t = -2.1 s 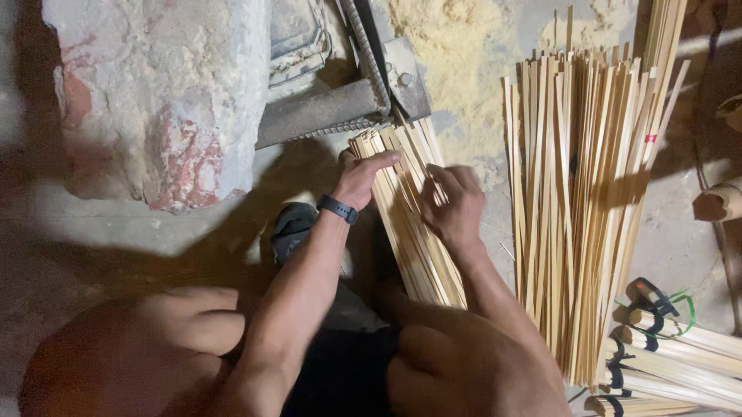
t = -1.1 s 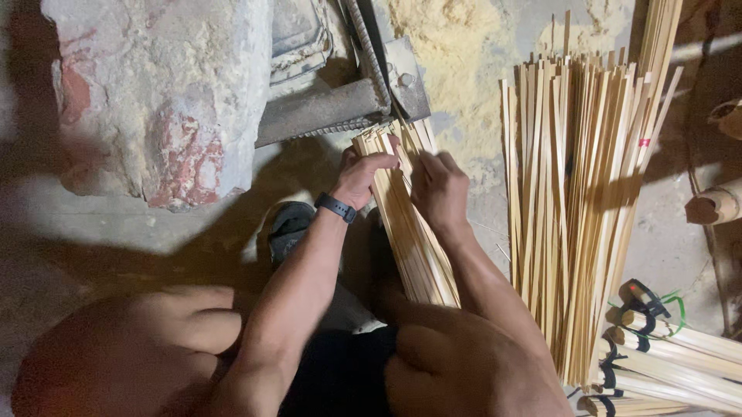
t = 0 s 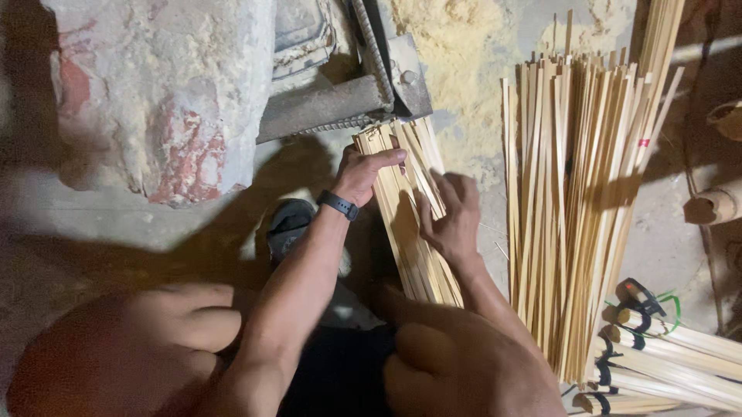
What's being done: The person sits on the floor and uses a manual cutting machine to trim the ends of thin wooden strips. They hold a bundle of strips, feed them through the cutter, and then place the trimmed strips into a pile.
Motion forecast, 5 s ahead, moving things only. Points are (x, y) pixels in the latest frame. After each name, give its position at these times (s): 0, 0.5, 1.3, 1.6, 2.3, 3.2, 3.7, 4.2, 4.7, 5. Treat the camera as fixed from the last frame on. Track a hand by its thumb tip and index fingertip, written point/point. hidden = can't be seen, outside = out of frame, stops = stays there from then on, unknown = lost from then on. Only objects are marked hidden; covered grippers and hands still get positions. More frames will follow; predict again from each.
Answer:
left hand: (400, 158)/(400, 147) (396, 152)/(377, 152) (404, 157)/(402, 152) (398, 152)/(400, 144) (397, 151)/(401, 147) (397, 154)/(396, 155) (396, 158)/(400, 146) (396, 160)/(395, 148) (395, 151)/(372, 144) (392, 149)/(393, 147)
right hand: (428, 195)/(431, 181) (417, 161)/(417, 166) (431, 188)/(435, 178) (419, 167)/(417, 169) (417, 152)/(415, 159) (417, 155)/(417, 160) (418, 152)/(419, 169) (436, 199)/(446, 182) (421, 161)/(414, 161) (413, 156)/(412, 152)

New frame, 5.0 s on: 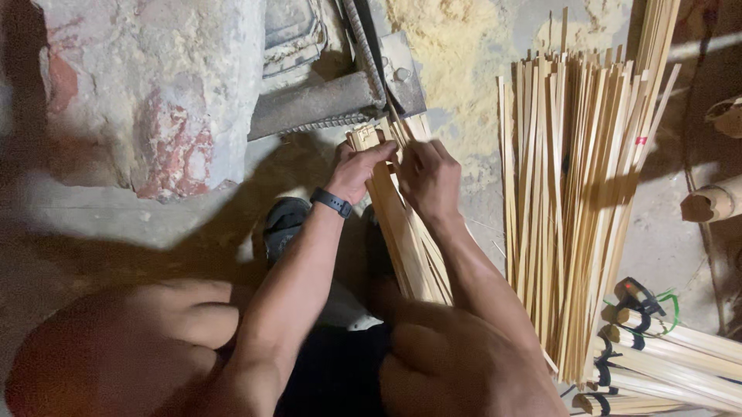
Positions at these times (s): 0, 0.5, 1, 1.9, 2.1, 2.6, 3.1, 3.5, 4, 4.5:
left hand: (388, 148)/(390, 146) (399, 156)/(398, 147) (392, 156)/(384, 150) (383, 161)/(375, 148) (393, 155)/(392, 148) (388, 154)/(367, 150) (392, 152)/(360, 154) (393, 153)/(391, 154) (384, 150)/(370, 146) (389, 148)/(392, 143)
right hand: (409, 154)/(408, 150) (434, 177)/(430, 174) (417, 160)/(413, 158) (406, 143)/(404, 143) (424, 182)/(424, 173) (409, 145)/(407, 147) (413, 169)/(409, 164) (424, 175)/(420, 170) (405, 141)/(404, 138) (422, 167)/(414, 168)

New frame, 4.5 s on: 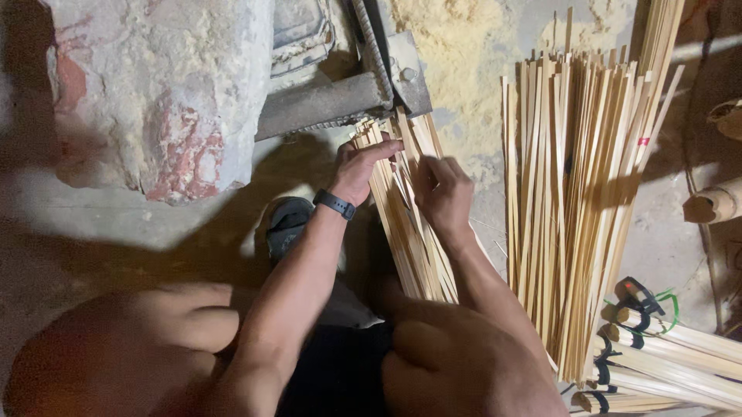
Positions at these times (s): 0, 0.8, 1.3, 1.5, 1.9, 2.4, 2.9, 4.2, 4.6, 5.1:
thin wooden strip: hidden (433, 179) (514, 164) hidden hidden hidden hidden hidden hidden hidden
left hand: (393, 148)/(396, 142) (392, 146)/(391, 144) (393, 148)/(397, 131) (399, 155)/(399, 144) (400, 157)/(402, 145) (391, 155)/(386, 145) (387, 155)/(387, 153) (385, 151)/(376, 145) (399, 153)/(402, 145) (393, 155)/(376, 148)
right hand: (426, 167)/(418, 168) (429, 160)/(423, 164) (518, 172)/(504, 175) (609, 93)/(601, 84) (458, 135)/(470, 110) (435, 173)/(427, 172) (415, 146)/(411, 143) (408, 144)/(411, 144) (427, 185)/(420, 180) (433, 176)/(431, 168)

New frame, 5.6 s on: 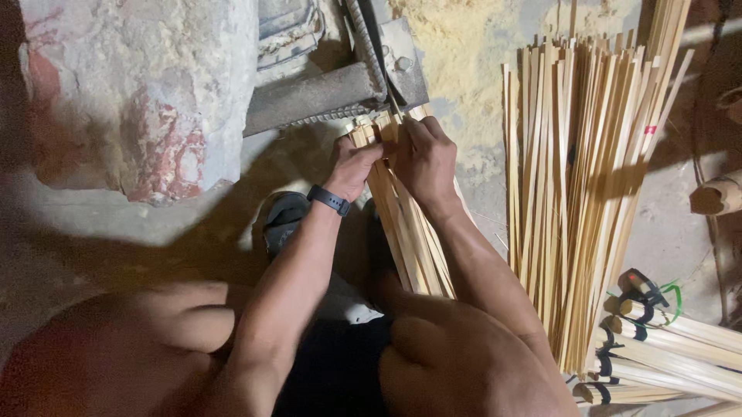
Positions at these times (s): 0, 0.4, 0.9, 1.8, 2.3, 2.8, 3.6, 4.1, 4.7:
left hand: (386, 144)/(366, 140) (394, 150)/(395, 145) (390, 150)/(388, 141) (397, 148)/(397, 141) (394, 153)/(366, 138) (400, 145)/(398, 138) (396, 151)/(395, 149) (386, 141)/(375, 140) (393, 152)/(396, 136)
right hand: (405, 133)/(404, 130) (418, 179)/(415, 170) (427, 169)/(423, 162) (428, 198)/(423, 184) (513, 39)/(538, 4) (416, 185)/(417, 168) (415, 177)/(424, 168) (404, 132)/(403, 132) (419, 163)/(415, 166)

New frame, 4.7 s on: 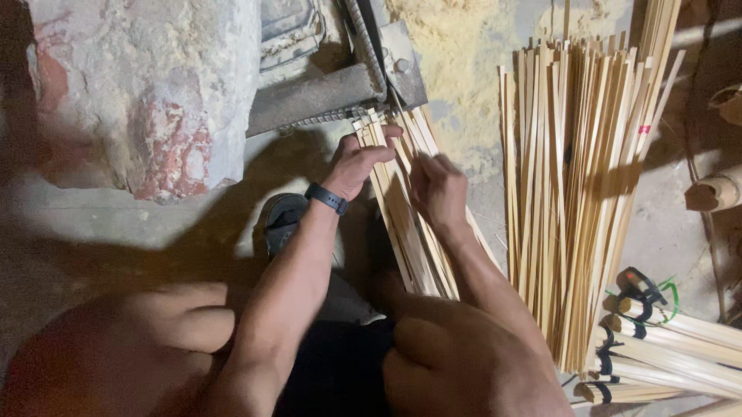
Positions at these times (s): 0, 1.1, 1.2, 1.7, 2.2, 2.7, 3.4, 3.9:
left hand: (392, 153)/(395, 138) (383, 141)/(372, 140) (389, 144)/(384, 143) (384, 150)/(370, 143) (391, 148)/(391, 141) (396, 149)/(393, 144) (393, 152)/(393, 152) (384, 147)/(381, 136)
right hand: (418, 163)/(415, 167) (409, 134)/(404, 132) (418, 154)/(414, 149) (401, 142)/(402, 136) (416, 168)/(413, 164) (424, 182)/(423, 166) (420, 182)/(422, 168) (406, 137)/(403, 133)

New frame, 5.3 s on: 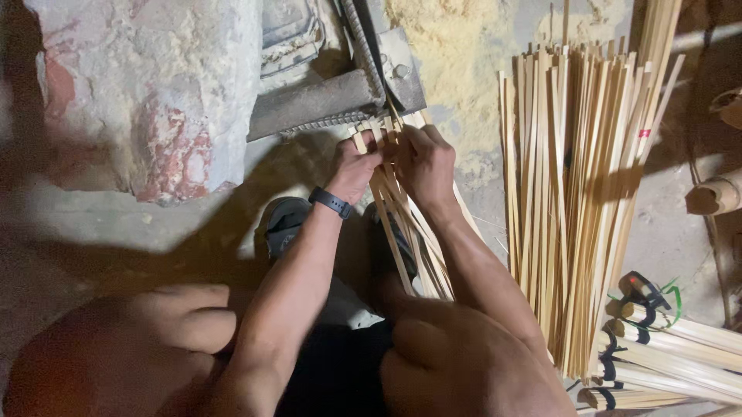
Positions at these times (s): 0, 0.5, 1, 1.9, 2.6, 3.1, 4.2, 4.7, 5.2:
thin wooden strip: hidden hidden hidden (415, 217) (414, 200) (426, 195) hidden hidden hidden
left hand: (384, 151)/(374, 136) (391, 150)/(396, 140) (392, 152)/(398, 143) (387, 141)/(397, 136) (397, 156)/(404, 141) (388, 147)/(393, 137) (385, 160)/(394, 143) (391, 152)/(395, 143) (393, 154)/(390, 148)
right hand: (407, 141)/(403, 138) (415, 164)/(410, 162) (412, 160)/(411, 157) (418, 214)/(414, 210) (411, 189)/(413, 180) (415, 166)/(412, 172) (410, 149)/(408, 152) (417, 174)/(415, 168) (418, 174)/(422, 166)

